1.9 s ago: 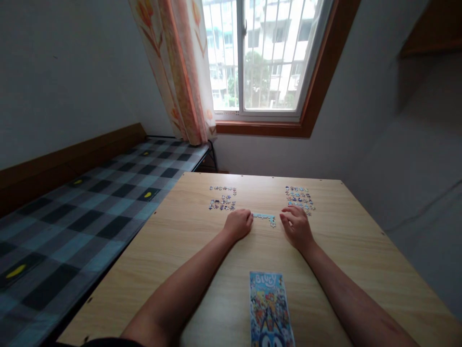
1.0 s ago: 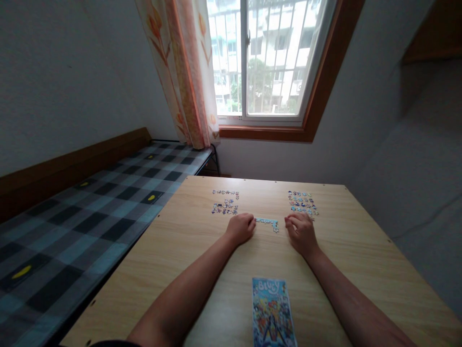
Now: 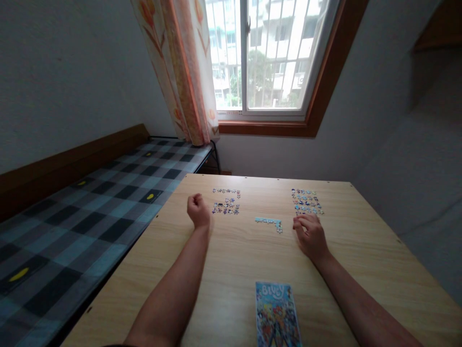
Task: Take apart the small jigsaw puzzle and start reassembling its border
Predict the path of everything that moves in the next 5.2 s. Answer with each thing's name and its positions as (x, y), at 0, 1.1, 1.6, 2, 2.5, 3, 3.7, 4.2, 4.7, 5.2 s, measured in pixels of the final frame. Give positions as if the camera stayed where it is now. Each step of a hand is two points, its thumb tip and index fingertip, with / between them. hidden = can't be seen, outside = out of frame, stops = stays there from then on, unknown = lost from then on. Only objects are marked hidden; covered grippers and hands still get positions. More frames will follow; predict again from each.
left hand: (198, 197)/(201, 197) (188, 199)/(191, 195) (192, 197)/(195, 194) (196, 196)/(196, 195) (194, 192)/(194, 189) (196, 193)/(195, 190) (201, 193)/(203, 192) (205, 194)/(208, 193) (211, 196)/(214, 196) (235, 206)/(238, 207)
right hand: (295, 220)/(294, 230) (299, 217)/(297, 228) (291, 226)/(285, 221) (287, 247)/(274, 236) (290, 274)/(276, 240) (285, 289)/(270, 252) (270, 282)/(267, 251) (305, 281)/(299, 255) (308, 274)/(302, 261) (307, 274)/(304, 254)

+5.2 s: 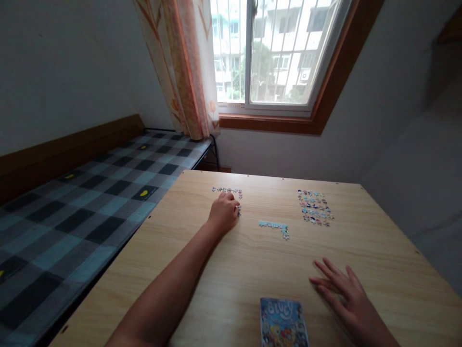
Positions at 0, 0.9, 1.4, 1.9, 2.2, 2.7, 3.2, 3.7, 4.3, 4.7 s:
small colorful jigsaw piece: (242, 206) (247, 202) (288, 224) (293, 228) (290, 232) (288, 237) (288, 237) (291, 239) (292, 240) (295, 241)
left hand: (236, 208)/(240, 208) (247, 206)/(249, 202) (292, 229)/(283, 221) (289, 229)/(288, 224) (285, 233)/(287, 231) (283, 236)/(283, 240) (283, 236)/(281, 240) (286, 239)/(286, 239) (287, 240)/(286, 241) (251, 214)/(248, 216)
right hand: (318, 288)/(312, 264) (314, 270)/(305, 261) (299, 234)/(295, 224) (296, 235)/(293, 229) (294, 234)/(292, 231) (296, 234)/(290, 231) (288, 234)/(286, 233) (290, 234)/(286, 233) (291, 233)/(287, 233) (295, 230)/(290, 230)

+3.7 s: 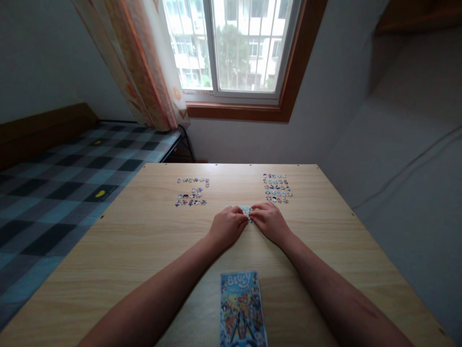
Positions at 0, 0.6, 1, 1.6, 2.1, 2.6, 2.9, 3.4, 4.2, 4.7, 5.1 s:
small colorful jigsaw piece: (204, 202) (204, 202) (209, 208) (216, 218) (227, 229) (239, 228) (249, 224) (249, 223) (252, 222) (250, 226) (250, 226)
left hand: (247, 221)/(248, 222) (248, 222)/(249, 224) (214, 203)/(212, 206) (214, 220)/(217, 222) (223, 230)/(225, 229) (235, 227)/(238, 229) (246, 226)/(247, 228) (249, 226)/(250, 225) (251, 227)/(251, 227) (250, 224)/(248, 225) (241, 222)/(237, 231)
right hand: (251, 217)/(248, 216) (252, 215)/(249, 216) (255, 213)/(252, 213) (254, 212)/(252, 213) (255, 214)/(252, 216) (253, 217)/(249, 216) (252, 218)/(248, 217) (251, 220)/(248, 217) (257, 213)/(254, 215) (259, 215)/(257, 218) (258, 218)/(265, 227)

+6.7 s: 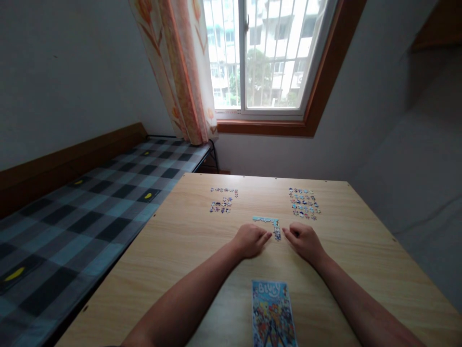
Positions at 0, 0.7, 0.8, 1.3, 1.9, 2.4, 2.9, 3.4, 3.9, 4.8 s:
small colorful jigsaw piece: hidden hidden hidden (247, 230) (270, 243) (278, 239) (278, 239) (281, 240) stops
left hand: (271, 235)/(261, 246) (237, 201)/(236, 196) (240, 201)/(239, 199) (246, 229)/(247, 230) (267, 242)/(269, 244) (277, 239)/(277, 238) (279, 240)/(278, 241) (279, 240)/(278, 239) (277, 236)/(275, 237) (270, 233)/(274, 229)
right hand: (284, 229)/(297, 240) (284, 228)/(296, 239) (284, 228)/(296, 238) (285, 227)/(297, 238) (284, 227)/(284, 230) (280, 231)/(277, 229) (280, 234)/(277, 230) (285, 226)/(282, 226) (287, 226)/(290, 234) (289, 228)/(300, 240)

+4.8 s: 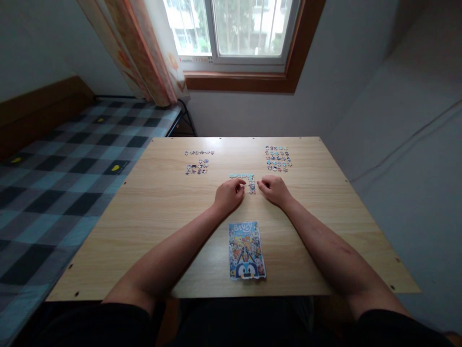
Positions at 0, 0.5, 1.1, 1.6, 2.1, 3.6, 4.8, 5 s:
small colorful jigsaw piece: (202, 152) (202, 152) (202, 152) (202, 152) (202, 152) (196, 153) (251, 192) (252, 192)
left hand: (242, 188)/(245, 185) (237, 193)/(244, 193) (237, 194)/(244, 193) (238, 194)/(245, 194) (238, 193)/(245, 193) (194, 152)/(195, 149) (252, 193)/(254, 194) (252, 193)/(253, 193)

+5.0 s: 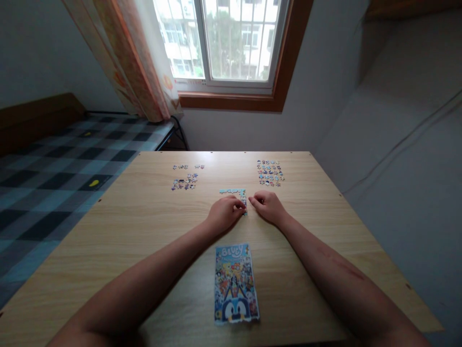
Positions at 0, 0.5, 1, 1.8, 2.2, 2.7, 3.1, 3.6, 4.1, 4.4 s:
left hand: (244, 210)/(245, 210) (240, 208)/(243, 207) (244, 213)/(246, 212) (234, 200)/(235, 202) (242, 211)/(241, 205) (235, 196)/(234, 211) (232, 200)/(227, 216) (170, 156)/(172, 171) (171, 189)/(172, 190) (172, 188)/(171, 190)
right hand: (250, 198)/(260, 207) (249, 200)/(249, 203) (247, 206)/(243, 203) (249, 203)/(247, 202) (247, 209)/(247, 206) (249, 204)/(259, 209) (248, 203)/(257, 210) stops

